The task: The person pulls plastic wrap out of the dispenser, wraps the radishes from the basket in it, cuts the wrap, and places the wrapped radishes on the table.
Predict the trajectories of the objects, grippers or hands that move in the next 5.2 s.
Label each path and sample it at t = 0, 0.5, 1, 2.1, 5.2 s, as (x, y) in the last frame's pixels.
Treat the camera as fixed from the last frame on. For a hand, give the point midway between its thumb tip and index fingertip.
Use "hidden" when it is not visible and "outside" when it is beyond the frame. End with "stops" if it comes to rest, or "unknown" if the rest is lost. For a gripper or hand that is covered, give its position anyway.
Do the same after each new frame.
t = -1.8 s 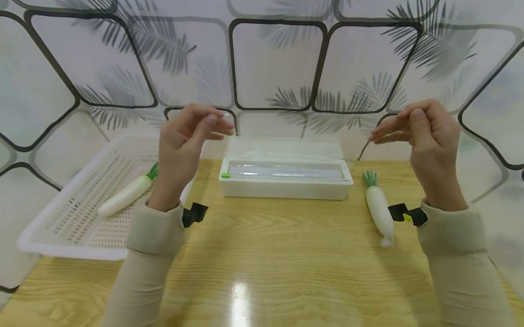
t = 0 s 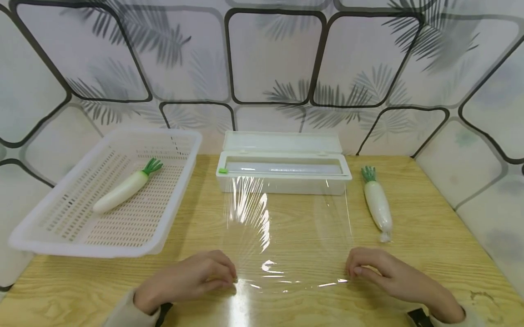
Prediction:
white radish with green top: (125, 189) (125, 189) (125, 189) (125, 189) (138, 170)
left hand: (231, 288) (231, 292) (224, 300) (177, 219) (141, 166)
right hand: (352, 273) (343, 283) (344, 291) (340, 312) (340, 310)

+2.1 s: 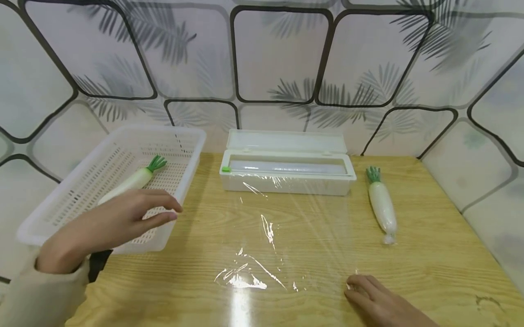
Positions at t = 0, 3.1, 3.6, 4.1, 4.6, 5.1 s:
white radish with green top: (131, 184) (142, 167) (156, 157) (171, 154) (182, 162) (203, 173)
left hand: (180, 216) (145, 164) (156, 158) (170, 155) (179, 162) (201, 174)

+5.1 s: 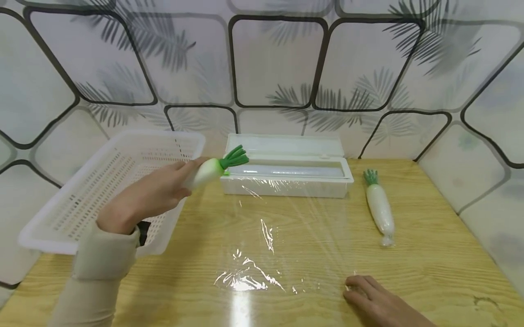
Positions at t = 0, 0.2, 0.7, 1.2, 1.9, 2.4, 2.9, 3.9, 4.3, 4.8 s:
white radish with green top: (202, 176) (212, 183) (237, 198) (256, 210) (278, 224) (293, 237) (296, 246) (292, 235) (291, 230) (290, 230)
left hand: (200, 178) (210, 186) (233, 200) (251, 209) (274, 225) (288, 234) (291, 246) (288, 229) (282, 225) (269, 225)

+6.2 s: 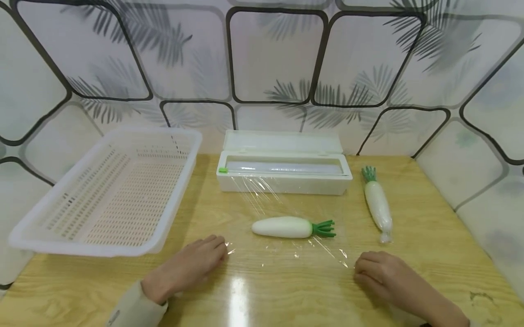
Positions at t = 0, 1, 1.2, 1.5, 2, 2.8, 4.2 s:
clear plastic wrap sheet: (287, 225) (289, 214) (288, 213) (288, 212) stops
left hand: (222, 259) (227, 224) (225, 224) (227, 215) (231, 209) (233, 226) (254, 224)
right hand: (353, 278) (360, 233) (357, 225) (353, 213) (345, 206) (341, 221) (325, 222)

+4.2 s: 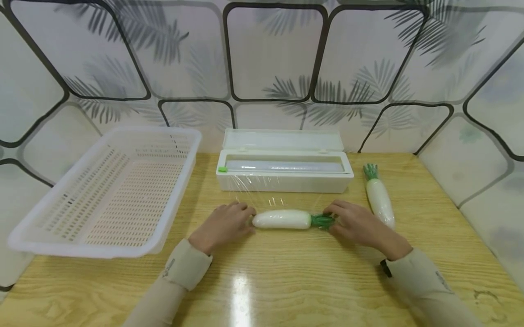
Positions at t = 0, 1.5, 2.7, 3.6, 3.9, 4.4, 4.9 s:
white radish with green top: (289, 219) (286, 200) (285, 196) (274, 201) stops
clear plastic wrap sheet: (287, 208) (285, 196) (283, 194) (278, 199) stops
left hand: (254, 223) (255, 198) (229, 182) (226, 171) (226, 173) (221, 174) (222, 169)
right hand: (326, 221) (319, 200) (320, 200) (274, 174) (243, 172) (218, 171) (222, 174)

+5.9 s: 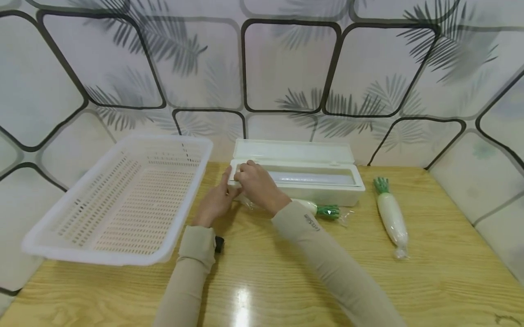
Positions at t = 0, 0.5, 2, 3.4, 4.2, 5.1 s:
left hand: (234, 176) (235, 175) (235, 176) (242, 177) (245, 184) (244, 185)
right hand: (239, 184) (256, 180) (333, 185) (350, 187) stops

